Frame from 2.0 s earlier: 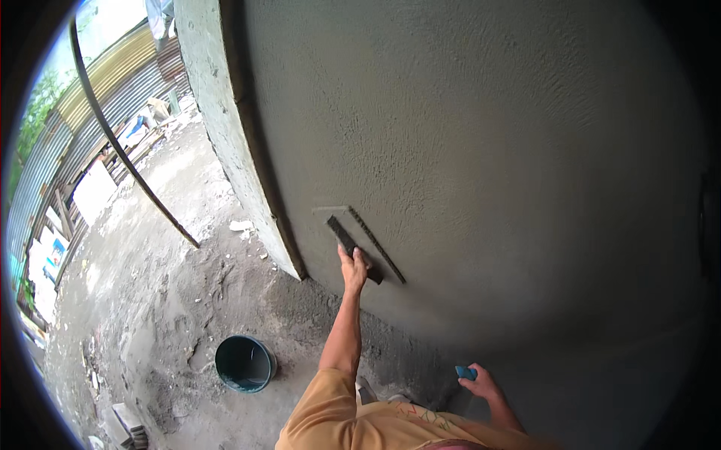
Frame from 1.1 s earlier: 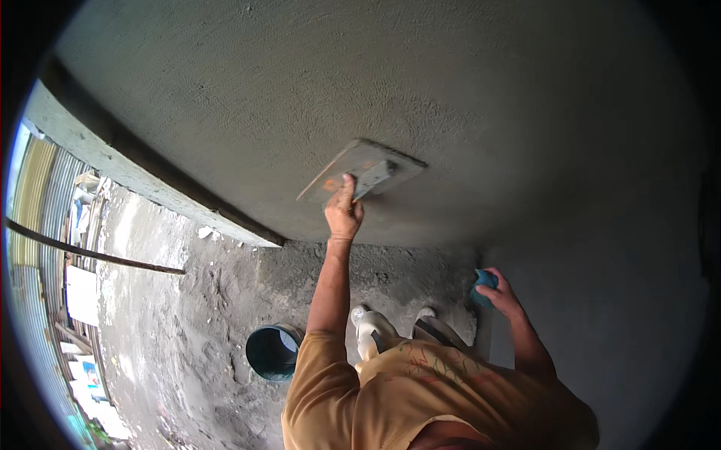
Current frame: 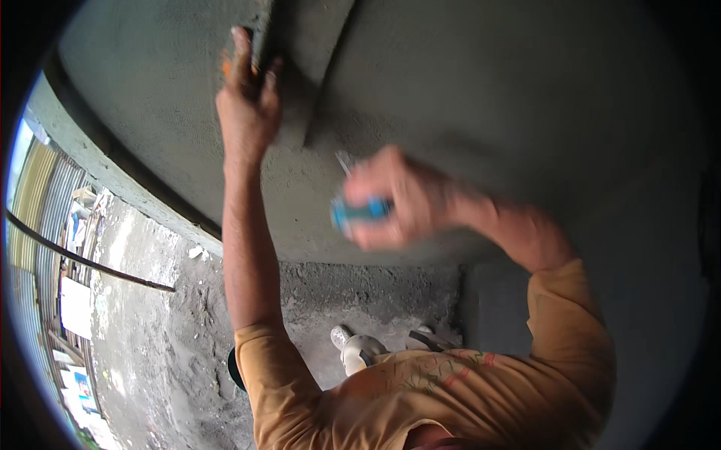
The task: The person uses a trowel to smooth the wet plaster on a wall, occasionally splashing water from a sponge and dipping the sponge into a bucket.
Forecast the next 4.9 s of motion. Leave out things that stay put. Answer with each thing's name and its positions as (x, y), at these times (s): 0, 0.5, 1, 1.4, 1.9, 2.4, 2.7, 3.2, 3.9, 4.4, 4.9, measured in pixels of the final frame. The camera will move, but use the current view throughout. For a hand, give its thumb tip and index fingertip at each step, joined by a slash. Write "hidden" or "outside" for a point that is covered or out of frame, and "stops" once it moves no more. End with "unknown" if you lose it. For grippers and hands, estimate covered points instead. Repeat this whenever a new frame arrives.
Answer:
rectangular plastering trowel: (276, 51) (352, 125) (427, 65) (382, 171) (276, 91) (456, 153) (351, 146) (341, 160) (302, 97) (334, 94) (358, 104)
teal sponge: (360, 211) (500, 256) (490, 269) (479, 263) (418, 119) (529, 300) (520, 282) (507, 293) (497, 287) (497, 275) (489, 277)
left hand: (274, 69)/(241, 32) (362, 152)/(327, 130) (413, 81)/(386, 55) (394, 179)/(361, 167) (264, 67)/(239, 53) (453, 181)/(432, 157) (359, 142)/(346, 138) (359, 160)/(336, 150) (307, 113)/(289, 97) (336, 97)/(323, 82) (361, 114)/(339, 114)
right hand: (372, 240)/(394, 222) (503, 256)/(496, 243) (491, 257)/(482, 255) (480, 264)/(479, 252) (396, 139)/(417, 142) (518, 300)/(525, 296) (511, 286)/(516, 281) (499, 297)/(504, 290) (489, 292)/(494, 286) (488, 281)/(493, 274) (481, 278)/(481, 270)

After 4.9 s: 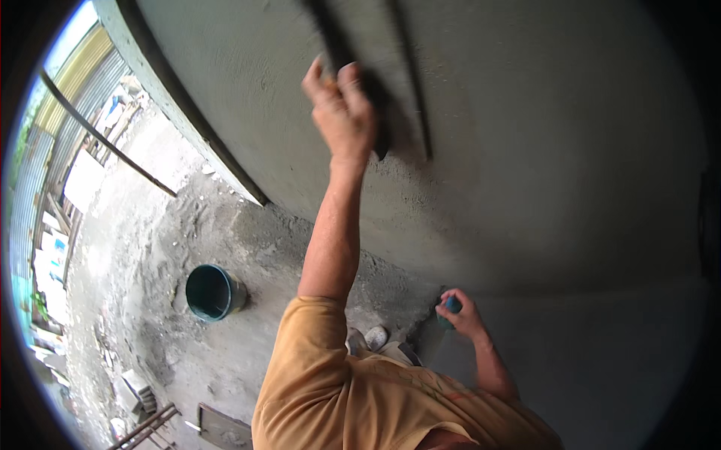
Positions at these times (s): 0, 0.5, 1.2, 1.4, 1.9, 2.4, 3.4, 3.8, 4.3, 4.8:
rectangular plastering trowel: (360, 67) (438, 103) (382, 116) (459, 130) (452, 101) (419, 4) (396, 88) (388, 36) (388, 36) (409, 25)
teal sponge: (449, 309) (421, 199) (358, 183) (393, 225) (237, 253) (266, 251) (284, 249) (274, 257) (264, 250) (264, 248)
left hand: (359, 78)/(340, 73) (437, 138)/(412, 132) (354, 179)/(352, 166) (377, 214)/(379, 201) (228, 250)/(247, 240) (253, 254)/(279, 239) (274, 255)/(292, 240) (270, 258)/(284, 246) (245, 240)/(271, 233) (243, 233)/(269, 230)
right hand: (440, 306)/(446, 299) (415, 181)/(421, 176) (357, 153)/(379, 139) (432, 160)/(467, 135) (445, 129)/(456, 97) (404, 43)/(408, 7) (384, 115)/(388, 82) (388, 63)/(404, 29) (377, 62)/(385, 30) (383, 35)/(380, 7)

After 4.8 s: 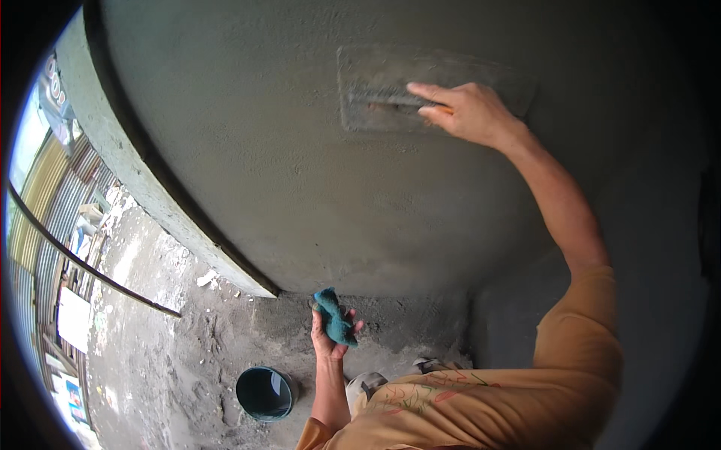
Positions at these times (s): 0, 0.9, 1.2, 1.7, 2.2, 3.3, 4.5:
rectangular plastering trowel: (428, 96) (431, 70) (478, 130) (454, 122) (414, 224) (507, 180) (530, 305)
teal sponge: (335, 317) (332, 324) (344, 331) (330, 352) (327, 377) (369, 351) (501, 303)
left hand: (310, 313)/(331, 301) (311, 320)/(329, 306) (320, 330)/(342, 312) (312, 346)/(330, 330) (311, 373)/(323, 361) (362, 340)/(367, 333) (508, 296)/(498, 295)
right hand: (414, 107)/(401, 86) (448, 96)/(442, 73) (474, 145)/(465, 121) (464, 136)/(458, 114) (406, 241)/(395, 225) (496, 200)/(493, 179) (526, 316)/(528, 305)

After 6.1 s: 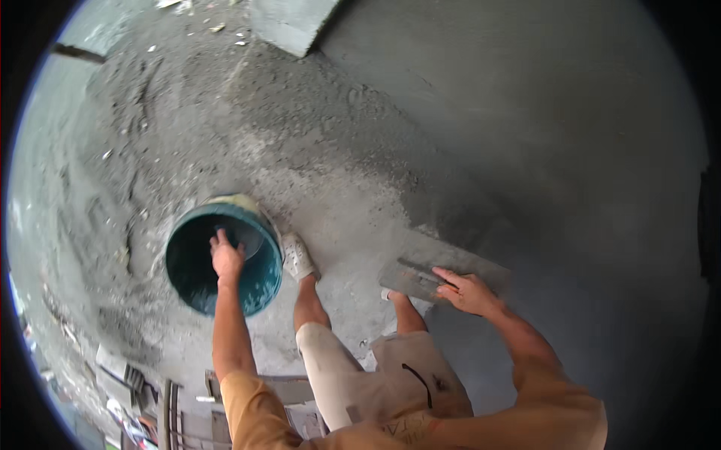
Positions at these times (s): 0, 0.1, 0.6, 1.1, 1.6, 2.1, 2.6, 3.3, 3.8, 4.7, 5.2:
rectangular plastering trowel: (442, 272) (422, 268) (435, 279) (542, 324) (545, 341) (682, 309) (649, 274) (666, 285) (672, 236) (691, 305) (690, 297)
teal sponge: (229, 237) (229, 240) (229, 251) (494, 328) hidden (496, 328) (471, 338) (504, 329) (531, 320) (552, 233) (529, 248)
left hand: (247, 246)/(230, 232) (237, 233)/(226, 220) (216, 246)/(218, 237) (521, 322)/(501, 286) unknown
right hand: (452, 286)/(449, 266) (420, 284)/(417, 265) (431, 293)/(427, 274) (538, 332)/(539, 313) (547, 343)/(547, 331) (675, 319)/(680, 308) (641, 274)/(654, 272) (657, 294)/(659, 288) (666, 245)/(667, 241) (687, 324)/(688, 315) (682, 312)/(684, 301)

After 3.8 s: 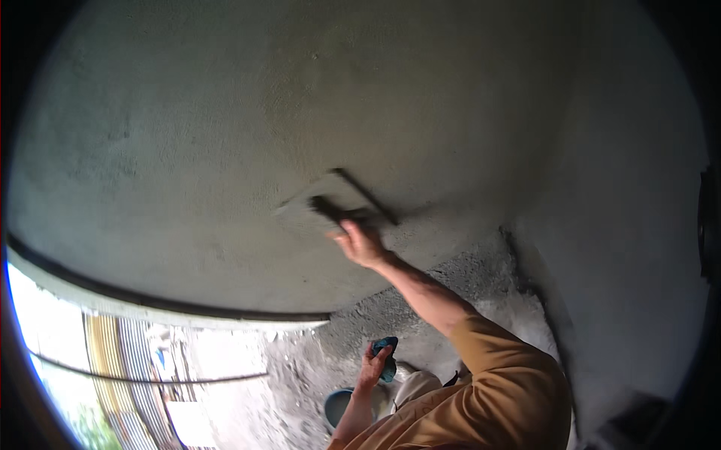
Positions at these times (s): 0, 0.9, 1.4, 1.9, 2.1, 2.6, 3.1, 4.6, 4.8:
rectangular plastering trowel: (336, 211) (405, 35) (382, 82) (451, 127) (386, 79) (424, 130) (403, 61) (358, 158) (243, 142)
teal sponge: (385, 355) (335, 333) (341, 342) (347, 357) (343, 355) (352, 346) (346, 335) (372, 342) (369, 340)
left hand: (386, 347)/(385, 345) (334, 327)/(333, 323) (344, 332)/(341, 329) (351, 347)/(348, 344) (346, 345)/(343, 342) (354, 335)/(352, 331) (346, 327)/(344, 324) (367, 333)/(367, 333) (357, 331)/(359, 327)
right hand: (339, 231)/(341, 220) outside/(440, 4) (418, 79)/(410, 76) (475, 122)/(473, 125) (418, 67)/(427, 68) (452, 125)/(450, 129) (410, 66)/(408, 67) (359, 174)/(372, 159) (248, 185)/(253, 151)

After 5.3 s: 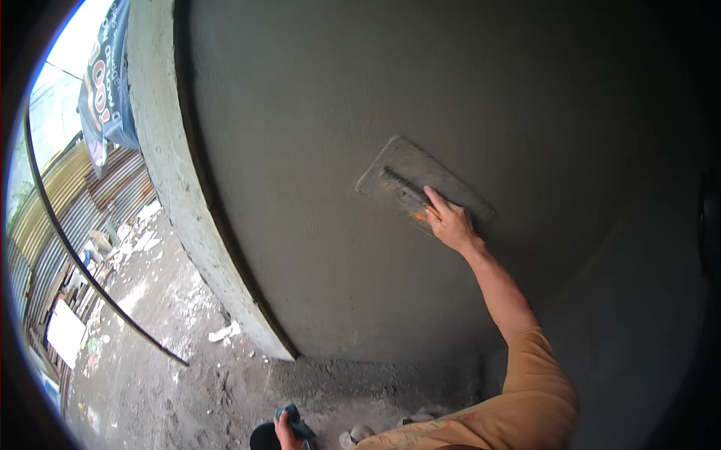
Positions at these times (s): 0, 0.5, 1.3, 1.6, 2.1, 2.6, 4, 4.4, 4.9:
rectangular plastering trowel: (424, 193) (338, 159) (497, 400) (514, 430) (515, 406) (482, 385) (424, 331) (412, 334) (408, 330)
teal sponge: (295, 422) (289, 395) hidden hidden outside outside hidden (274, 439) (283, 320)
left hand: (285, 412)/(285, 409) (272, 387)/(284, 384) outside (278, 438)/(285, 430) outside (294, 448)/(281, 445) (292, 440)/(285, 437) (268, 438)/(266, 432) (270, 312)/(278, 311)
right hand: (427, 208)/(426, 184) (334, 179)/(331, 156) (503, 398)/(504, 389) (504, 414)/(508, 405) (517, 408)/(518, 400) (487, 391)/(486, 381) (431, 339)/(423, 333) (422, 341)/(415, 335) (415, 337)/(410, 329)

